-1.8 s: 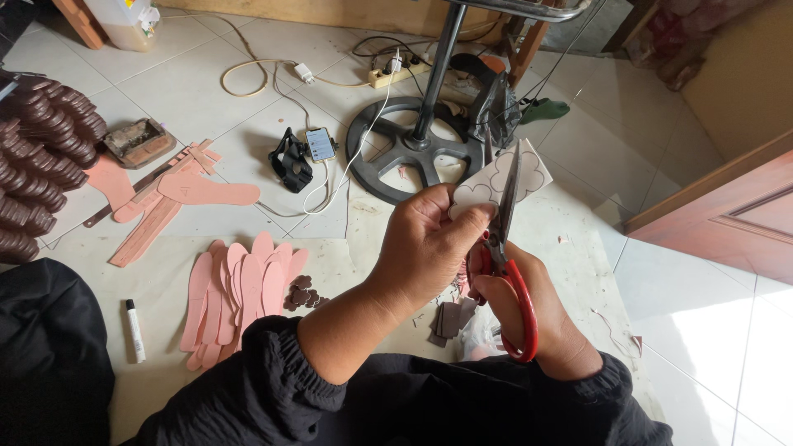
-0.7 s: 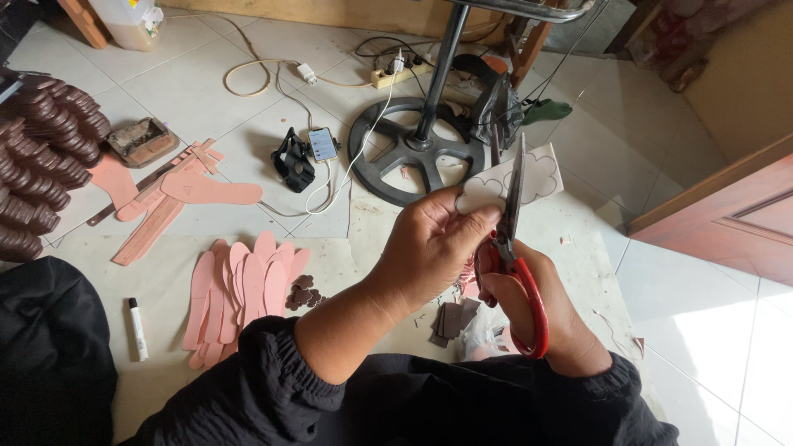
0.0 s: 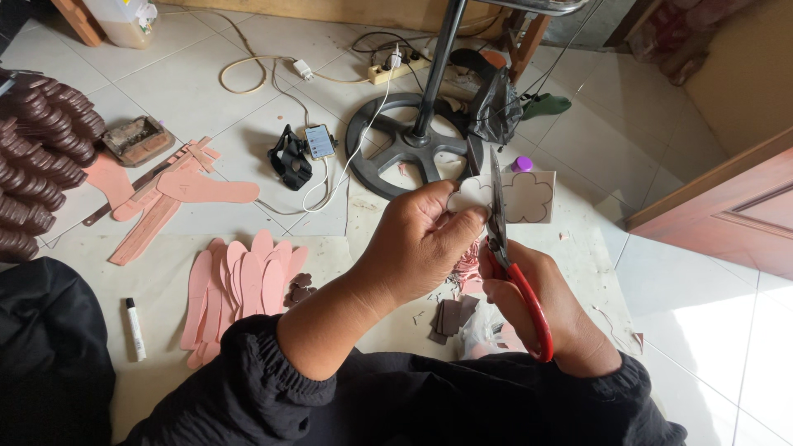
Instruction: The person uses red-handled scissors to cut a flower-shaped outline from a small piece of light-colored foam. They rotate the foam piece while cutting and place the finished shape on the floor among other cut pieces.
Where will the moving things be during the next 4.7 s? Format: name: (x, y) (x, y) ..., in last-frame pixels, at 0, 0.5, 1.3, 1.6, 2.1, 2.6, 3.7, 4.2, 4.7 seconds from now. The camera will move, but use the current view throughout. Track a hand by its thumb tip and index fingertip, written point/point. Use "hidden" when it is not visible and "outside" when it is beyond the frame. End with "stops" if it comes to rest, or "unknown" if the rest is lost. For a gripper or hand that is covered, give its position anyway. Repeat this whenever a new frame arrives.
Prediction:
light foam piece with flower outlines: (518, 197) (520, 211) (508, 219) (511, 215) (524, 208) (522, 197) (521, 186) (520, 195) (515, 212)
left hand: (480, 218)/(484, 218) (482, 226)/(488, 224) (472, 230)/(464, 234) (472, 221)/(467, 215) (481, 218)/(478, 208) (485, 214)/(485, 207) (486, 209)/(493, 207) (485, 212)/(488, 214) (476, 222)/(478, 223)

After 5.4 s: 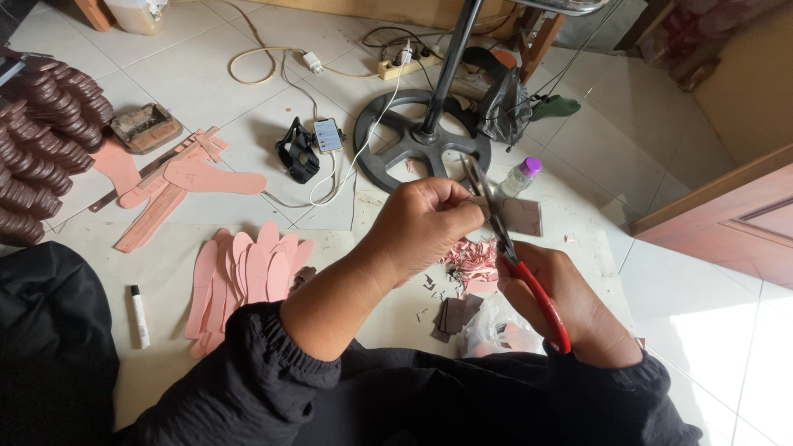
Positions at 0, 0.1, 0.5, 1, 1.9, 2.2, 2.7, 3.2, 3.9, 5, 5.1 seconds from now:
red-handled scissors: (507, 248) (511, 242) (508, 230) (512, 237) (509, 242) (509, 241) (510, 238) (505, 239) (503, 237) (517, 238) (517, 239)
light foam piece with flower outlines: (518, 216) (522, 204) (539, 200) (540, 210) (532, 224) (535, 223) (532, 220) (521, 221) (516, 214) (509, 203) (511, 203)
left hand: (482, 213)/(481, 216) (491, 216)/(491, 207) (491, 189)/(500, 186) (493, 198)/(501, 198) (493, 198)/(496, 193) (495, 197)/(495, 205) (493, 194)/(496, 199) (483, 196)/(491, 192) (488, 192)/(493, 183) (504, 196)/(498, 213) (505, 195)/(500, 211)
right hand: (504, 282)/(510, 284) (501, 274)/(505, 275) (493, 264)/(492, 268) (500, 270)/(500, 274) (492, 279)/(496, 286) (493, 277)/(496, 283) (497, 273)/(499, 281) (494, 272)/(494, 281) (491, 272)/(490, 276) (497, 276)/(498, 277) (498, 275)/(499, 277)

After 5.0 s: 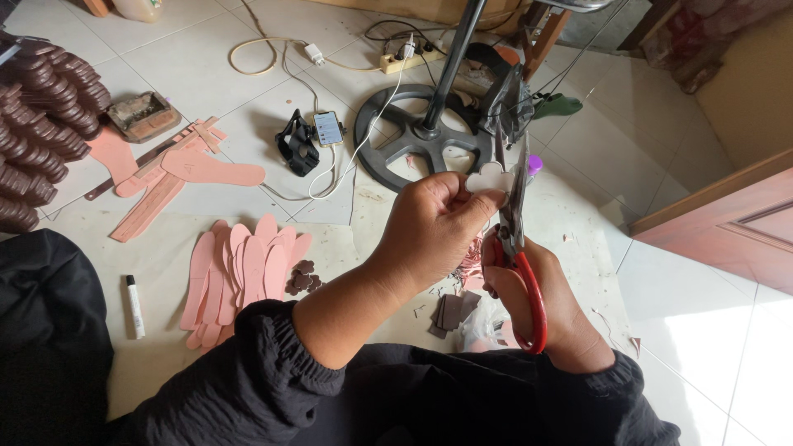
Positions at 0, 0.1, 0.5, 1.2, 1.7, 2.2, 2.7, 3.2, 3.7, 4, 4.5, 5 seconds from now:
red-handled scissors: (511, 238) (511, 238) (511, 243) (506, 245) (501, 246) (504, 254) (512, 248) (512, 246) (510, 250) (509, 249) (504, 249) (532, 262)
light foam piece with flower outlines: (503, 204) (504, 205) (499, 206) (486, 210) (487, 215) (520, 226) (548, 218) (544, 215) (542, 223) (539, 221) (469, 250) (419, 270)
flower-shaped foam cutout: (489, 181) (490, 181) (486, 187) (477, 194) (477, 193) (489, 213) (501, 217) (497, 213) (498, 216) (494, 217) (484, 214) (431, 213)
left hand: (499, 198)/(492, 213) (500, 197)/(494, 212) (495, 206)/(484, 218) (483, 208)/(480, 211) (481, 200)/(473, 190) (486, 214)/(488, 205) (502, 219)/(495, 218) (494, 213)/(500, 203) (495, 211)/(502, 209) (490, 211)/(497, 212) (484, 211)/(485, 215) (429, 222)/(434, 214)
right hand: (491, 274)/(491, 274) (492, 273)/(492, 275) (495, 279)/(502, 278) (499, 283)/(506, 281) (495, 288)/(498, 285) (488, 289)/(484, 284) (493, 274)/(494, 269) (496, 273)/(499, 273) (494, 279)/(498, 279) (493, 281)/(502, 281) (496, 282)/(500, 285) (524, 288)/(523, 296)

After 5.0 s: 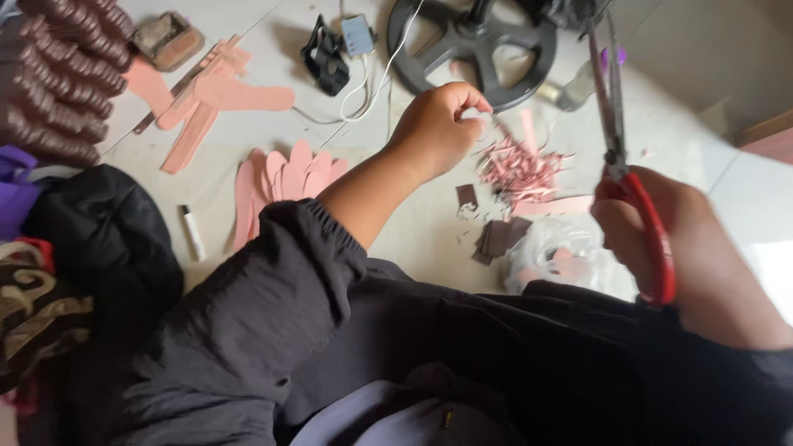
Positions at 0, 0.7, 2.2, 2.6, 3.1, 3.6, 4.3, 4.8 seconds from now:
red-handled scissors: (618, 171) (605, 188) hidden hidden (612, 96) (573, 132) (571, 115) (568, 115)
light foam piece with flower outlines: (467, 196) (467, 196) (501, 64) (443, 4) outside (557, 27) (558, 26) (555, 21)
flower-shaped foam cutout: (478, 115) (370, 197) hidden hidden hidden hidden hidden hidden
left hand: (476, 127)/(482, 116) (375, 199)/(369, 179) (497, 69)/(498, 60) (437, 12)/(434, 2) (494, 7)/outside (555, 51)/(518, 22) (556, 42)/(522, 41) (556, 38)/(524, 56)
right hand: (602, 206)/(599, 216) (598, 223)/(608, 227) (627, 260)/(610, 227) (561, 262)/(567, 227) (561, 131)/(560, 145) (532, 179)/(528, 172) (530, 158)/(533, 140) (539, 154)/(543, 151)

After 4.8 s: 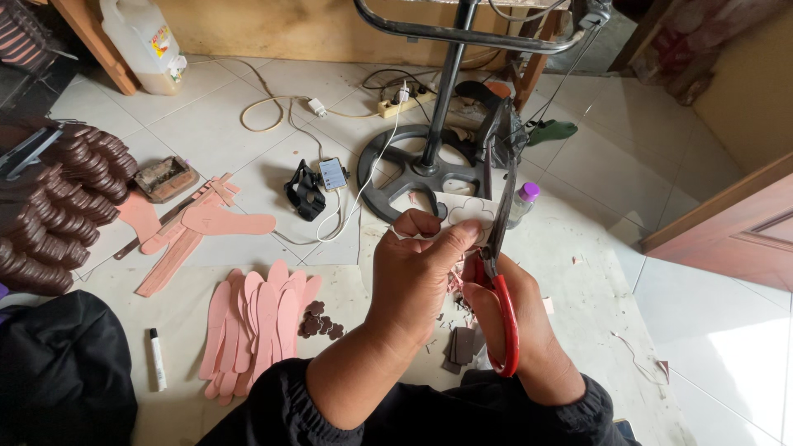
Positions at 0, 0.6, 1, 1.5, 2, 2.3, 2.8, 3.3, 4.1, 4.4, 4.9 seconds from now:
red-handled scissors: (488, 263) (486, 270) (489, 274) (493, 272) (496, 277) (499, 279) (495, 283) (496, 285) (490, 287) (495, 287) (504, 293)
light foam piece with flower outlines: (465, 213) (460, 219) (461, 220) (465, 212) (468, 219) (466, 216) (463, 226) (461, 230) (463, 238) (469, 240) (487, 252)
left hand: (466, 226)/(448, 233) (459, 231)/(443, 231) (457, 231)/(444, 228) (474, 232)/(476, 241) (477, 240)/(475, 254) (476, 236)/(470, 254) (468, 246)/(464, 255) (466, 248)/(463, 257) (466, 249)/(466, 235) (470, 249)/(475, 236) (483, 258)/(485, 257)
right hand: (473, 291)/(475, 288) (472, 301)/(481, 306) (476, 305)/(484, 310) (477, 301)/(480, 307) (481, 308)/(487, 309) (485, 309)/(489, 311) (485, 321)/(494, 318) (488, 323)/(493, 321) (479, 325)/(481, 320) (482, 323)/(486, 321) (490, 323)/(485, 316)

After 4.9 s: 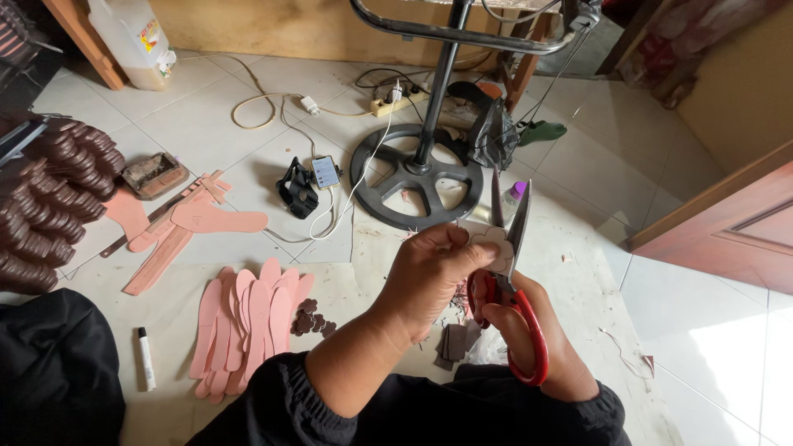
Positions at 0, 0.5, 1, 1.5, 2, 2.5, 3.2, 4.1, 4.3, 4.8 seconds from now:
light foam piece with flower outlines: (488, 243) (487, 245) (479, 238) (471, 241) (466, 235) (475, 224) (486, 221) stops
left hand: (485, 249)/(486, 248) (486, 251)/(476, 261) (479, 240)/(486, 243) (471, 244)/(479, 243) (474, 239)/(476, 235) (479, 237)/(482, 236) (488, 238)/(493, 244) (493, 244)/(491, 247) (491, 244)/(490, 245) (493, 242)/(495, 240)
right hand: (490, 312)/(485, 306) (491, 310)/(493, 309) (486, 306)/(491, 310) (488, 315)/(490, 316) (486, 306)/(490, 313) (486, 315)/(481, 313) (490, 309)/(491, 310) (494, 314)/(493, 314) (496, 315)/(497, 317) (487, 315)/(483, 306)

